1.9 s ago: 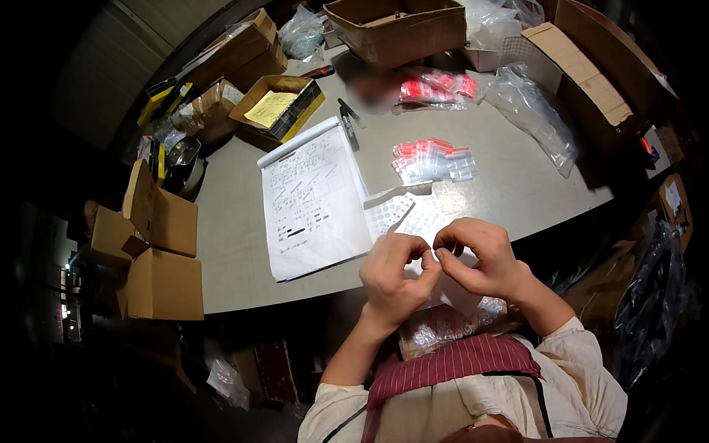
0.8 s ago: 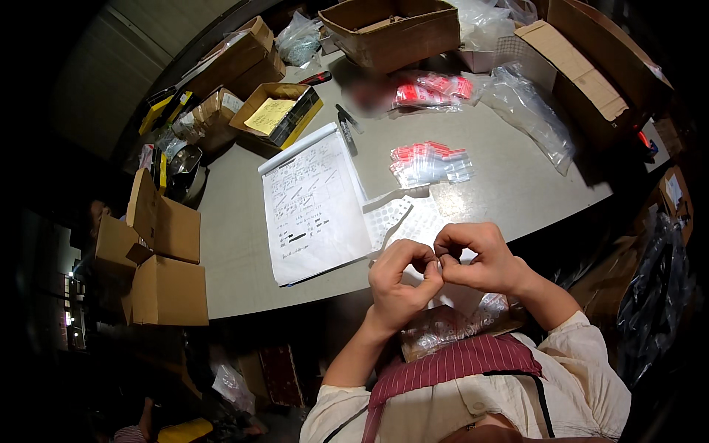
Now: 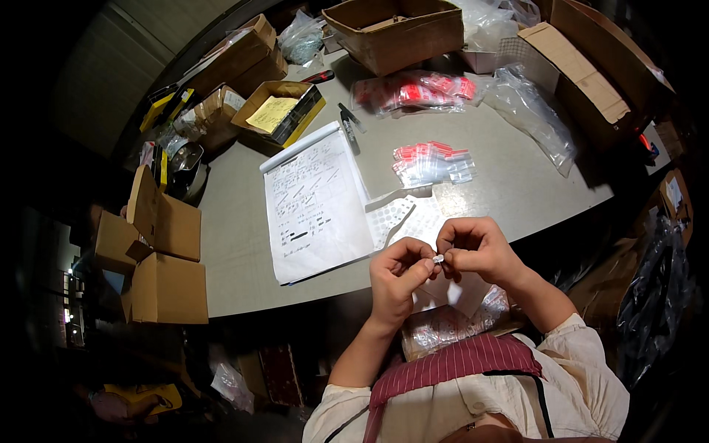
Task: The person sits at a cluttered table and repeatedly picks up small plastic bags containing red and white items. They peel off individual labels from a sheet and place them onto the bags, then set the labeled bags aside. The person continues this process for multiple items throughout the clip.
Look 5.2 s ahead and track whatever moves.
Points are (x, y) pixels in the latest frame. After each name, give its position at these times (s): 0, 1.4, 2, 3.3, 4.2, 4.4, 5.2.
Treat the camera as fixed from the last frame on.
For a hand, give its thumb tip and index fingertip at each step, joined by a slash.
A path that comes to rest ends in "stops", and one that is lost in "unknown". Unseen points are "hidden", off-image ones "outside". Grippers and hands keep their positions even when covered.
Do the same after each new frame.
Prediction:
tiny white sticker: (439, 259) (312, 280) (305, 267) (416, 270) (425, 263) (428, 256) (426, 257)
left hand: (428, 263)/(430, 257) (305, 287)/(310, 284) (298, 274)/(305, 272) (407, 279)/(410, 271) (398, 269)/(403, 266) (414, 267)/(415, 260) (419, 262)/(415, 258)
right hand: (448, 259)/(445, 259) (360, 360)/(364, 350) (386, 348)/(357, 356) (437, 273)/(433, 264) (435, 265)/(432, 262) (436, 257)/(432, 254) (436, 262)/(434, 255)

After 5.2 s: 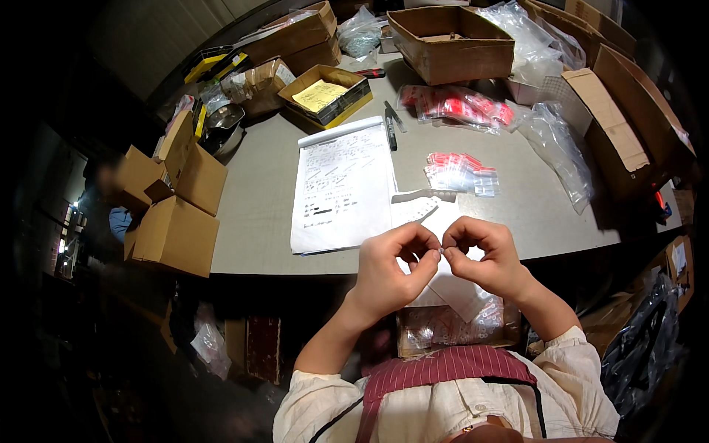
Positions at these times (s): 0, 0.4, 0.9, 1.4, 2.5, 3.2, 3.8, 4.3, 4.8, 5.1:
white label sheet with printed number stickers: (450, 275) (450, 275) (450, 275) (450, 275) (442, 246) (444, 247) (444, 253) (439, 271) (470, 290) (473, 289)
small clear zip bag with red strip: hidden hidden hidden (488, 182) (501, 195) (511, 200) (532, 208) (510, 238) stops
left hand: (436, 254)/(432, 249) (435, 262)/(435, 259) (437, 264)/(435, 265) (403, 233)/(404, 229) (376, 223)/(379, 219) (372, 221)/(375, 218) (384, 224)/(386, 216) (356, 260)/(361, 239) (425, 282)/(428, 265) (457, 295)/(454, 263)
right hand: (450, 258)/(450, 251) (450, 262)/(449, 257) (452, 268)/(455, 264) (507, 179)/(504, 173) (509, 198)/(520, 194) (522, 180)/(514, 169) (539, 224)/(537, 212) (521, 248)/(520, 226) (494, 288)/(488, 256) (490, 280)/(491, 257)

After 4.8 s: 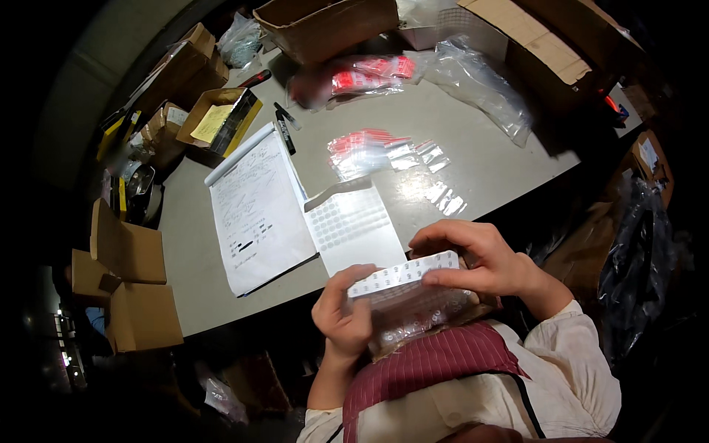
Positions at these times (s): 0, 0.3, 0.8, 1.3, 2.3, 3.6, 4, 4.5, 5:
white label sheet with printed number stickers: (408, 288) (413, 284) (416, 294) (418, 299) (360, 298) (367, 308) (369, 309) (369, 311) (380, 301)
white label sheet with round stickers: (354, 233) (354, 233) (354, 233) (354, 233) (340, 244) (364, 268) (361, 265) (367, 265) (374, 255)
left hand: (364, 286)/(359, 269) (400, 293)/(386, 257) (383, 312)/(390, 295) (386, 317)/(391, 299) (324, 297)/(322, 279) (343, 299)/(341, 288) (340, 295)/(339, 285) (348, 297)/(345, 286) (367, 285)/(365, 274)
right hand: (439, 271)/(421, 239) (433, 263)/(426, 237) (448, 276)/(438, 261) (451, 278)/(442, 261) (375, 218)/(367, 212) (450, 191)/(451, 183) (449, 195)/(450, 177) (436, 230)/(433, 219) (428, 248)/(419, 235)

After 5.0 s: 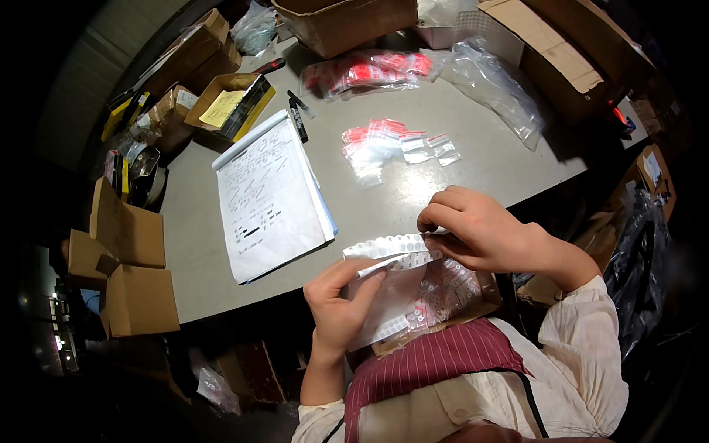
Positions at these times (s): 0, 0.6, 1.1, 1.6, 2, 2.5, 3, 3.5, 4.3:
white label sheet with printed number stickers: (390, 292) (393, 275) (391, 272) (392, 269) (392, 269) (391, 269) (393, 269) (390, 267) (395, 274)
white label sheet with round stickers: (385, 246) (394, 222) (391, 219) (388, 218) (386, 217) (388, 219) (394, 216) (382, 215) (370, 220)
small clear zip bag with red strip: (444, 151) (439, 149) (443, 146) (423, 137) stops
left hand: (377, 276)/(375, 265) (376, 240)/(378, 232) (375, 240)/(376, 232) (376, 241)/(376, 233) (377, 240)/(377, 232) (378, 241)/(377, 233) (377, 240)/(377, 232) (379, 238)/(378, 230) (370, 229)/(374, 228)
right hand: (440, 242)/(432, 228) (453, 155)/(454, 152) (447, 143)/(455, 128) (438, 219)/(430, 201) (438, 221)/(430, 205) (436, 214)/(432, 201) (441, 138)/(450, 129) (438, 231)/(417, 213) (414, 236)/(400, 216)

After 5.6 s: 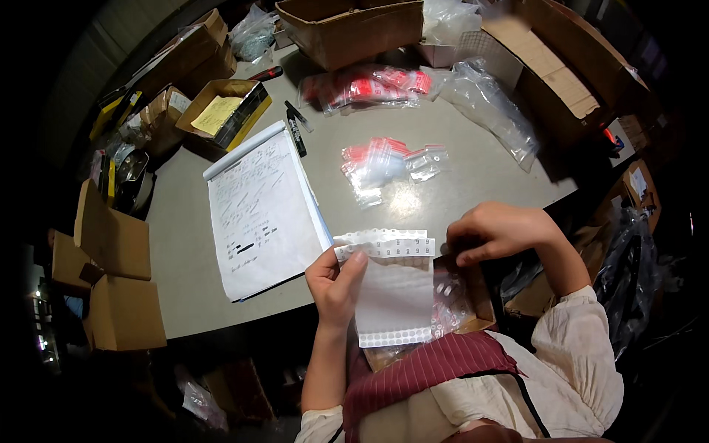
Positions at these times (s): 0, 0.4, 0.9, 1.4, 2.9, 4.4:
left hand: (357, 254)/(363, 246) (363, 252)/(366, 240) (364, 249)/(368, 241) (364, 250)/(368, 242) (378, 261)/(374, 257) (378, 256)/(375, 250)
right hand: (465, 264)/(459, 250) (436, 250)/(419, 226) (438, 254)/(423, 238) (447, 158)/(449, 152) (426, 219)/(417, 206) (414, 241)/(400, 226)

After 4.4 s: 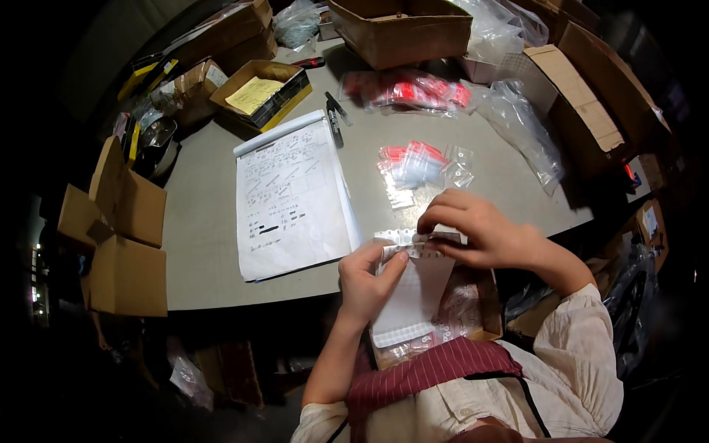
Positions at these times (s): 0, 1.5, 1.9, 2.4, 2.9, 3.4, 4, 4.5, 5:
white label sheet with printed number stickers: (413, 290) (419, 279) (419, 280) (418, 280) (413, 277) (388, 285) (422, 280) (419, 289) (421, 289)
white label sheet with round stickers: (402, 236) (418, 234) (417, 235) (415, 235) (408, 235) (369, 237) (417, 234) (397, 243) (408, 244)
left hand: (402, 255)/(399, 250) (391, 244)/(388, 262) (392, 247)/(389, 261) (388, 245)/(384, 266) (367, 249)/(379, 259) (319, 242)/(339, 230) (390, 257)/(389, 269) (401, 262)/(400, 261) (404, 262)/(401, 265)
right hand: (440, 245)/(430, 229) (471, 151)/(470, 143) (469, 159)/(478, 150) (467, 175)/(463, 163) (478, 181)/(470, 152) (467, 235)/(446, 213) (471, 230)/(460, 184) (426, 245)/(417, 226) (436, 237)/(433, 224)

